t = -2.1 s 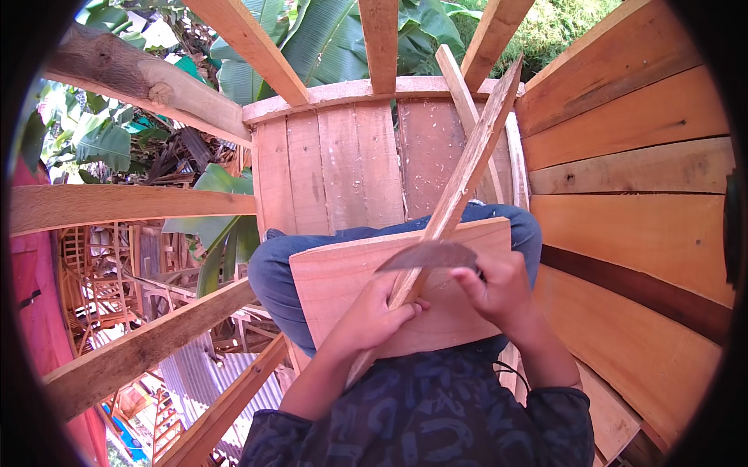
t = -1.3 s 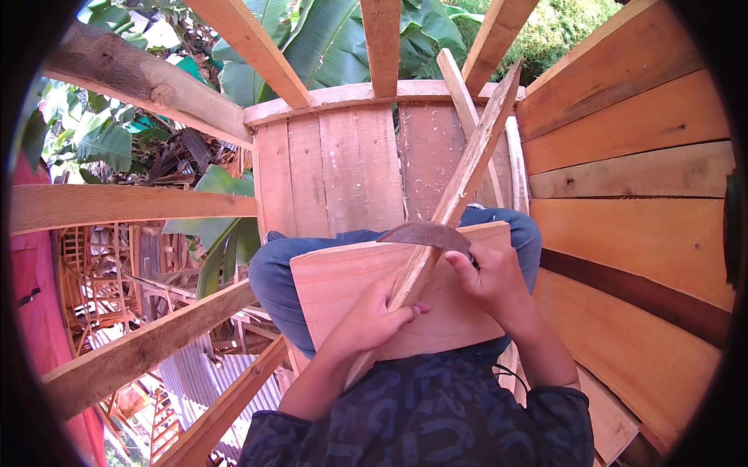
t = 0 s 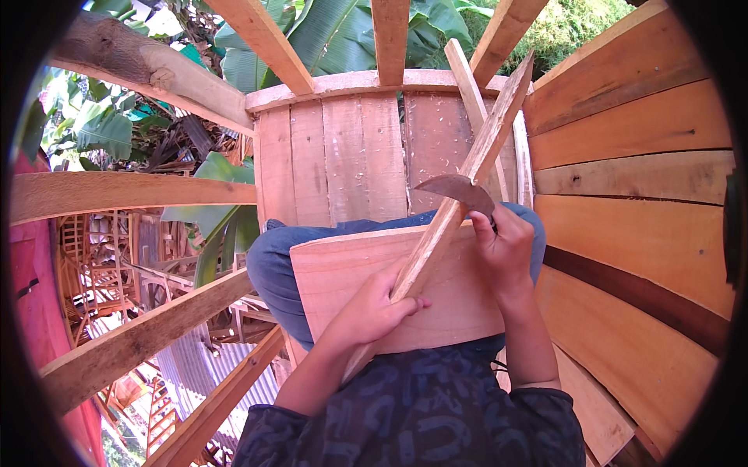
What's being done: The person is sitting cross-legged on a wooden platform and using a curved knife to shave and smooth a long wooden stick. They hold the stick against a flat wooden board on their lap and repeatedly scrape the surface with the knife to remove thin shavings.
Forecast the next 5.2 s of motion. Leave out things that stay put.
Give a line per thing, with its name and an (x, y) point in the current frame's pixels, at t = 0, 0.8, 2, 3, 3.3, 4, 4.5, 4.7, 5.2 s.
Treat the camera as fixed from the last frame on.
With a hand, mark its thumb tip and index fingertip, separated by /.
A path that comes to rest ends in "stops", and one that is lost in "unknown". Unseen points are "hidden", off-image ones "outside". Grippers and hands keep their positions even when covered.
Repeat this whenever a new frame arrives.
curved knife: (469, 194) (461, 228) (463, 211) (469, 193) (466, 202) (430, 233) (462, 196) (467, 198) (470, 193)
left hand: (415, 304)/(425, 263) (415, 305)/(426, 265) (412, 306)/(426, 268) (413, 303)/(424, 272) (409, 308)/(424, 276) (404, 309)/(424, 275) (408, 307)/(424, 272) (411, 308)/(424, 277) (416, 308)/(429, 281)
right hand: (464, 213)/(487, 225) (463, 244)/(479, 245) (458, 233)/(475, 242) (467, 212)/(475, 224) (482, 249)/(476, 252) (450, 271)/(452, 269) (469, 243)/(470, 251) (475, 228)/(484, 223) (484, 238)/(482, 256)

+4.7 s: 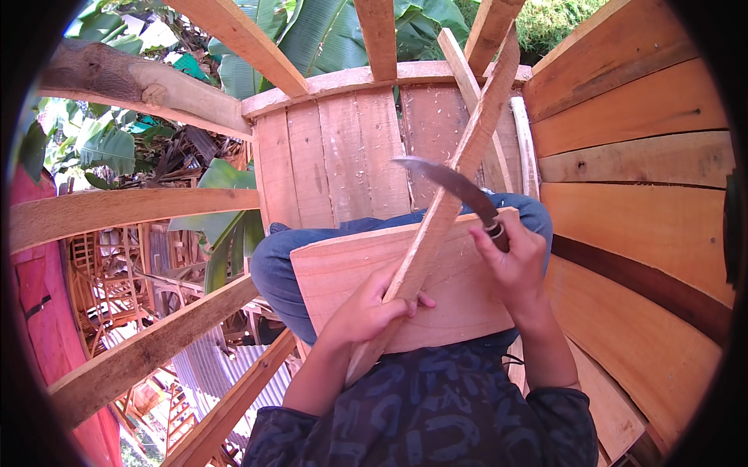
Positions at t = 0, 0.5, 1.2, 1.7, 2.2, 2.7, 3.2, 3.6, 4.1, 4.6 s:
curved knife: (467, 191) (469, 187) (545, 139) (452, 219) (469, 193) (483, 174) (472, 188) (508, 161) (465, 181) (561, 121)
long rough wooden stick: (443, 210) (451, 211) (450, 210) (454, 198) (450, 208) (447, 208) (447, 209) (447, 211) (441, 208) (451, 212)
right hand: (476, 223)/(486, 217) (486, 233)/(486, 251) (530, 193)/(535, 202) (468, 270)/(454, 260) (485, 251)/(473, 250) (483, 206)/(494, 209) (476, 238)/(481, 236) (498, 193)/(515, 202) (471, 226)/(484, 228) (548, 161)/(552, 175)

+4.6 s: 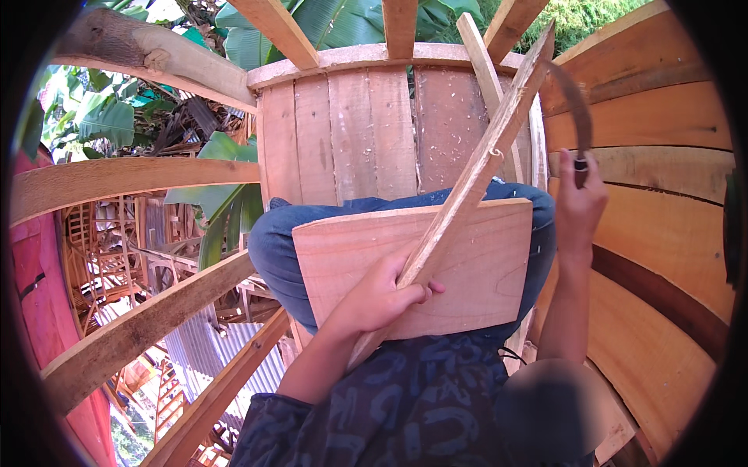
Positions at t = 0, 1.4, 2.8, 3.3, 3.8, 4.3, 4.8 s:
curved knife: (580, 117) (487, 157) (453, 226) (552, 206) (553, 164) (558, 169) (549, 174)
long rough wooden stick: (464, 196) (456, 191) (466, 194) (475, 194) (474, 206) stops
left hand: (424, 292)/(439, 259) (426, 285)/(436, 241) (432, 289)/(441, 250) (440, 301)/(417, 250) (435, 308)/(413, 262) (441, 308)/(415, 269) (431, 316)/(414, 272)
right hand: (564, 154)/(567, 169) (483, 194)/(499, 206) (458, 249)/(478, 243) (541, 240)/(548, 253) (551, 191)/(571, 209) (552, 187)/(574, 206) (547, 194)/(571, 207)

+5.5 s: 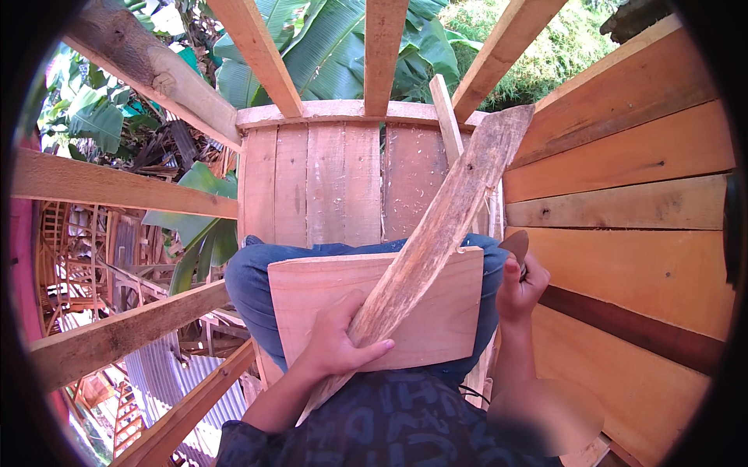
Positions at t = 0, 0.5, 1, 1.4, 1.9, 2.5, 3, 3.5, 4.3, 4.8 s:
curved knife: (515, 246) (516, 175) (514, 164) (497, 155) (468, 210) (522, 158) (461, 209) (542, 191) (459, 225) (465, 264)
long rough wooden stick: (427, 252) (413, 247) (402, 249) (390, 245) (362, 278) (365, 287) (372, 286) (354, 282) (367, 283) (386, 290)
left hand: (387, 344)/(375, 305) (368, 362)/(367, 308) (357, 368)/(359, 321) (352, 366)/(349, 322) (336, 389)/(333, 351) (334, 398)/(328, 362) (340, 393)/(331, 357) (331, 393)/(328, 361) (334, 396)/(330, 359) (342, 396)/(335, 356)
right hand: (505, 257)/(515, 273) (530, 204)/(546, 229) (522, 187)/(555, 208) (503, 172)/(543, 194) (477, 229)/(521, 236) (530, 186)/(553, 214) (466, 226)/(509, 239) (539, 209)/(549, 233) (481, 231)/(508, 248) (476, 279)/(501, 285)

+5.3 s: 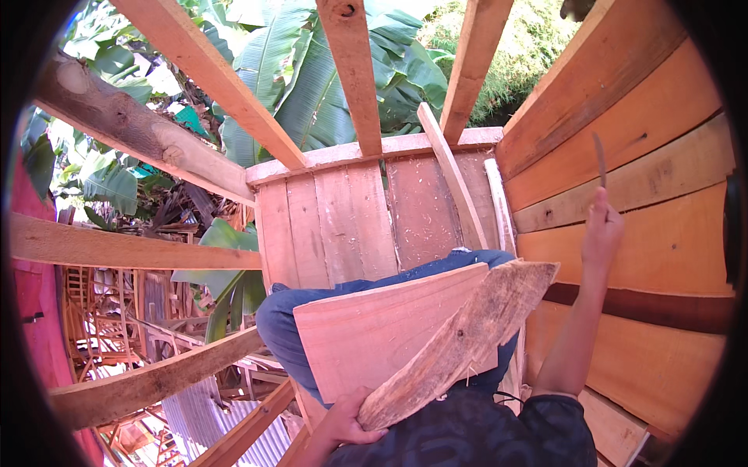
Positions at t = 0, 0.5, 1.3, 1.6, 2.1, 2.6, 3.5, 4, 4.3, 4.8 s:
curved knife: (602, 168) (465, 265) (461, 260) (477, 241) (477, 238) (537, 164) (448, 259) (469, 224) (467, 226) (465, 237)
long rough wooden stick: (452, 348) (400, 314) (404, 313) (411, 314) (411, 311) (414, 319) (399, 307) (403, 309) stops
left hand: (384, 428)/(377, 394) (380, 413)/(364, 383) (381, 407)/(365, 375) (385, 405)/(370, 373) (385, 404)/(370, 374) (383, 408)/(370, 374) (380, 406)/(365, 367) (379, 407)/(365, 364) stops
right hand: (592, 192)/(592, 230) (472, 281)/(514, 279) (466, 277)/(506, 280) (480, 254)/(519, 257) (479, 248)/(516, 254) (546, 190)/(555, 221) (454, 274)/(490, 272) (474, 246)/(506, 254) (474, 244)/(501, 253) (477, 292)/(488, 282)

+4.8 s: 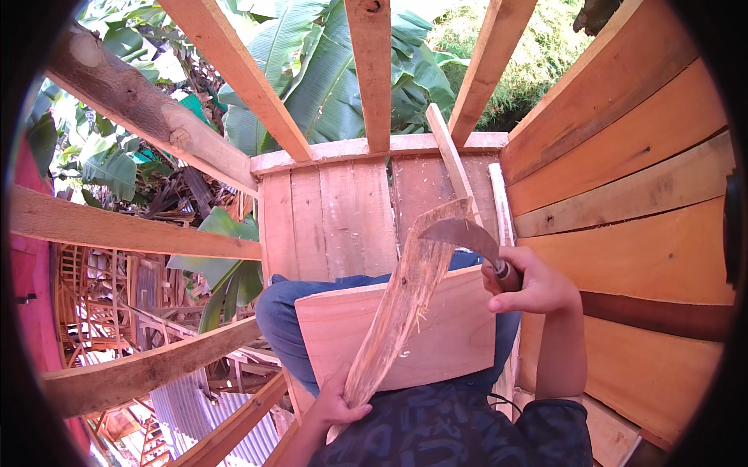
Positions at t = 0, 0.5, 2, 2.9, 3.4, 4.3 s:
curved knife: (473, 237) (512, 220) (593, 184) (457, 272) (464, 255) (449, 271)
long rough wooden stick: (400, 312) (414, 319) (412, 320) (395, 318) (394, 313) (386, 315)
left hand: (371, 407)/(362, 366) (374, 410)/(367, 371) (372, 411)/(366, 371) (356, 412)/(362, 374) (349, 415)/(361, 384) (344, 415)/(357, 393)
right hand: (483, 291)/(493, 283) (493, 266)/(512, 281) (540, 231)/(549, 262) (455, 297)/(471, 292) (462, 271)/(486, 270) (442, 291)/(468, 291)

